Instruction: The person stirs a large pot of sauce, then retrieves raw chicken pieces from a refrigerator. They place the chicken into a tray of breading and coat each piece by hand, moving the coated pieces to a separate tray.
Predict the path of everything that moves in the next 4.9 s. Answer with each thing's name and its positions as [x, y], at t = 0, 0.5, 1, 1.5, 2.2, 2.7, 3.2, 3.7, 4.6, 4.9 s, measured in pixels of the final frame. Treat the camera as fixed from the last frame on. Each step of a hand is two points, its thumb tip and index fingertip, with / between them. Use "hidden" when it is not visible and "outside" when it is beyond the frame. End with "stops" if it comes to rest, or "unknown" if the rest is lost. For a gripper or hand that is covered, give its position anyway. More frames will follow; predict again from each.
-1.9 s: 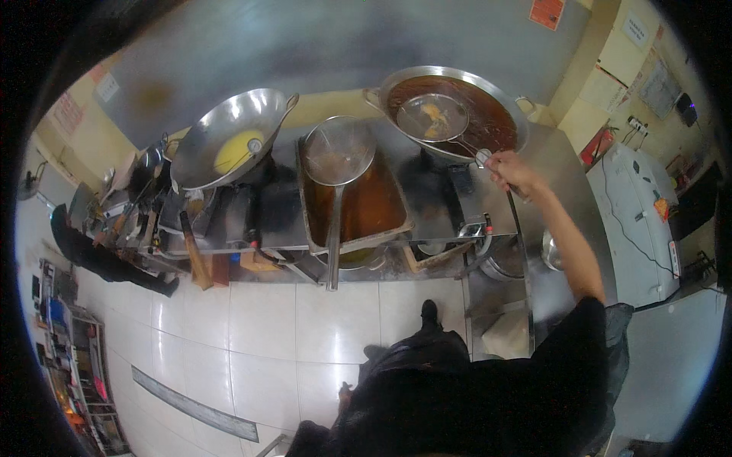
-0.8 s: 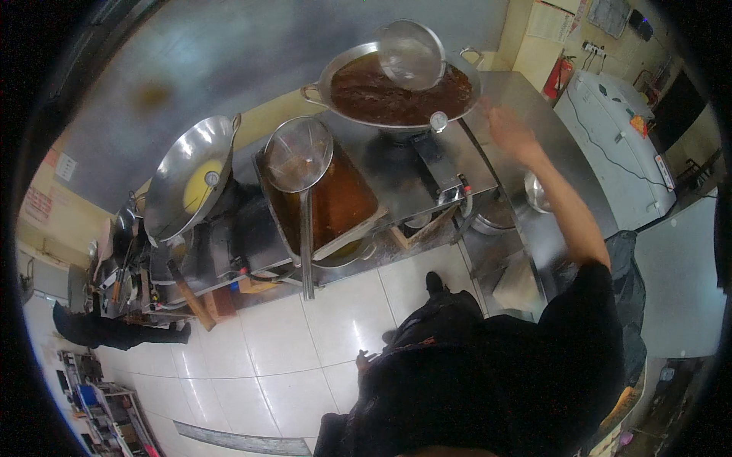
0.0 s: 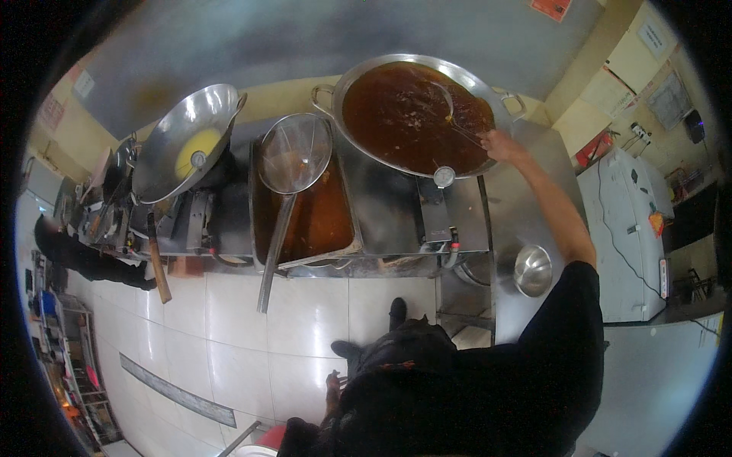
fine mesh skimmer with wire handle: [426, 103] [394, 143] [381, 162] [342, 181] [263, 269] [257, 279] [265, 278] [483, 94] [409, 103] [383, 125]
left hand: [334, 366]/[340, 370] [321, 368]/[326, 370] [307, 385]/[312, 384] [292, 396]/[299, 397] [279, 395]/[284, 396] [278, 396]/[285, 397] [281, 378]/[289, 378] [312, 359]/[318, 360] [340, 348]/[347, 352] [328, 347]/[333, 347]
right hand: [485, 146]/[478, 138] [483, 181]/[473, 174] [483, 198]/[476, 189] [412, 241]/[411, 232] [342, 345]/[341, 330] [323, 351]/[318, 332] [343, 332]/[339, 312] [525, 183]/[524, 173] [472, 143]/[462, 134] [470, 158]/[461, 152]

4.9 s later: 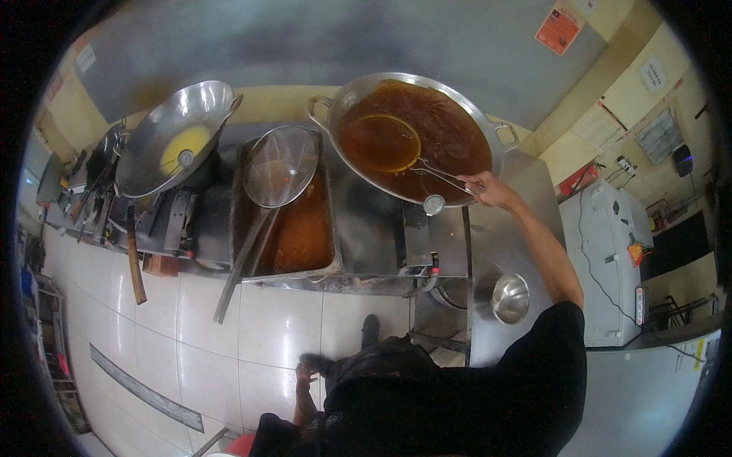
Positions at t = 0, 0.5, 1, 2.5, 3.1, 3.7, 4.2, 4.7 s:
fine mesh skimmer with wire handle: [382, 143] [357, 162] [331, 191] [233, 292] [298, 169] [483, 142] [414, 141] [397, 171]
left hand: [303, 359]/[309, 360] [276, 383]/[281, 384] [253, 401]/[258, 400] [244, 400]/[251, 401] [264, 387]/[271, 389] [302, 369]/[309, 368] [309, 376]/[314, 378] [297, 379]/[303, 380]
right hand: [466, 185]/[457, 178] [458, 214]/[450, 203] [403, 269]/[405, 253] [299, 367]/[296, 348] [384, 313]/[386, 299] [502, 193]/[504, 189] [471, 182]/[465, 175] [487, 217]/[478, 209]

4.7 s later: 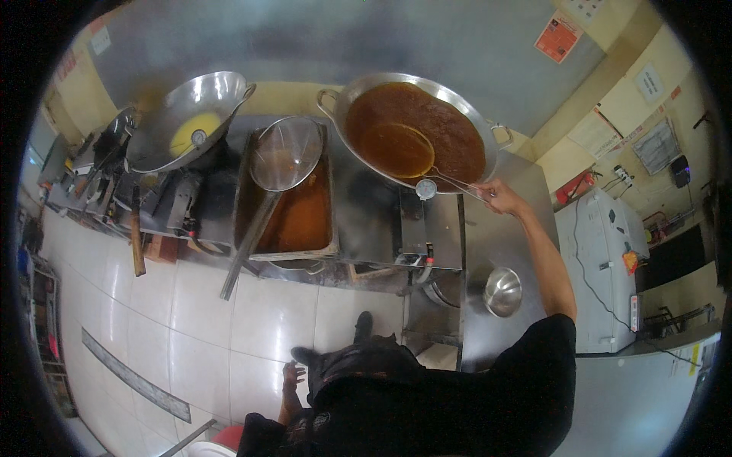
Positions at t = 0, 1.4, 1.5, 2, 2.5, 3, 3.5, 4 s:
fine mesh skimmer with wire handle: [397, 150] [250, 249] [246, 251] [238, 243] [471, 91] [446, 102] [397, 120] [389, 138]
left hand: [292, 358]/[297, 361] [252, 369]/[259, 372] [246, 369]/[252, 371] [251, 365]/[257, 368] [271, 352]/[278, 355] [296, 351]/[303, 353] [298, 363]/[301, 367] [282, 357]/[285, 357]
right hand: [478, 193]/[470, 186] [309, 326]/[306, 305] [306, 323]/[305, 302] [307, 311]/[304, 294] [509, 178]/[508, 159] [481, 152]/[476, 143] [458, 163]/[452, 156] [470, 190]/[462, 180]

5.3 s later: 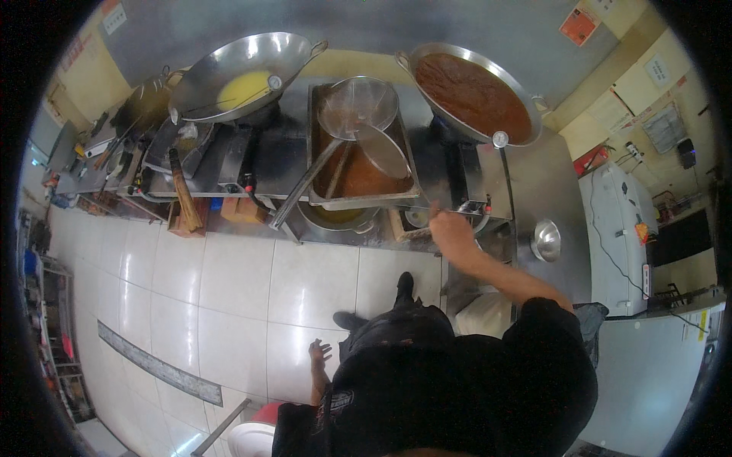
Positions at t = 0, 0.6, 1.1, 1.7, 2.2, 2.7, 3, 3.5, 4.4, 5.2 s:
fine mesh skimmer with wire handle: [383, 152] [395, 116] [534, 92] [473, 93] [458, 106] [464, 104] [497, 89] [506, 88] [448, 97] [423, 82]
left hand: [317, 334]/[320, 337] [331, 314]/[334, 317] [366, 303]/[369, 306] [394, 298]/[391, 299] [384, 297]/[382, 299] [377, 305]/[375, 307] [367, 307]/[367, 312] [383, 304]/[382, 308] [375, 308]/[374, 311] [334, 356]/[334, 354]
right hand: [439, 221]/[436, 202] [502, 182]/[494, 171] [569, 132]/[569, 127] [539, 121]/[533, 113] [553, 138]/[545, 129] [564, 141]/[555, 132] [573, 133]/[568, 124] [556, 118]/[555, 118] [540, 125]/[532, 118] [501, 148]/[495, 139]

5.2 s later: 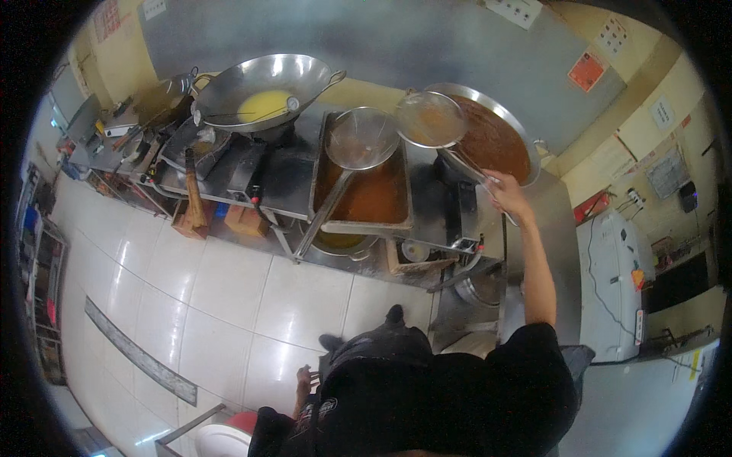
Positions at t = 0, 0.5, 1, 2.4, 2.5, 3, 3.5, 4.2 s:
fine mesh skimmer with wire handle: [430, 119] [352, 134] [344, 138] [344, 138] [344, 138] hidden hidden hidden
left hand: [310, 365]/[310, 364] [269, 359]/[274, 358] [276, 351]/[281, 351] [183, 363]/[189, 363] [171, 367]/[177, 367] [101, 333]/[105, 334] [109, 402]/[113, 403] unknown
right hand: [486, 182]/[482, 174] [387, 223]/[380, 234] [397, 285]/[405, 275] [193, 290]/[209, 290] [179, 295]/[192, 296] [97, 299]/[98, 303] [79, 361]/[80, 361] unknown

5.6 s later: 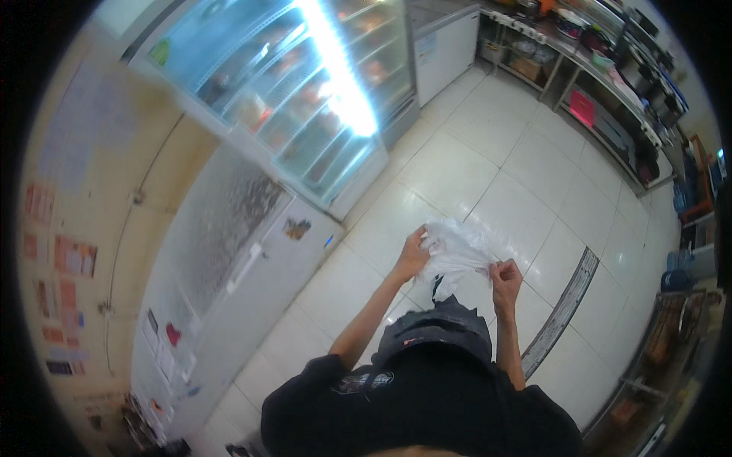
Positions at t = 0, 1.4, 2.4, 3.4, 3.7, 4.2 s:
bunch of clear plastic gloves: [453, 254] [389, 53] [469, 70] [461, 67] stops
single clear plastic glove: hidden [424, 8] outside outside outside [505, 17]
glass door of GEA refrigerator: [375, 57] [375, 57] outside outside outside outside
left hand: [439, 249]/[438, 231] [384, 28]/[377, 27] [470, 50]/[473, 59] [408, 24]/[407, 28] [419, 17]/[419, 20] [434, 20]/[433, 23]
right hand: [490, 264]/[495, 267] [443, 5]/[442, 6] outside outside [462, 11]/[460, 14] [501, 8]/[504, 10]

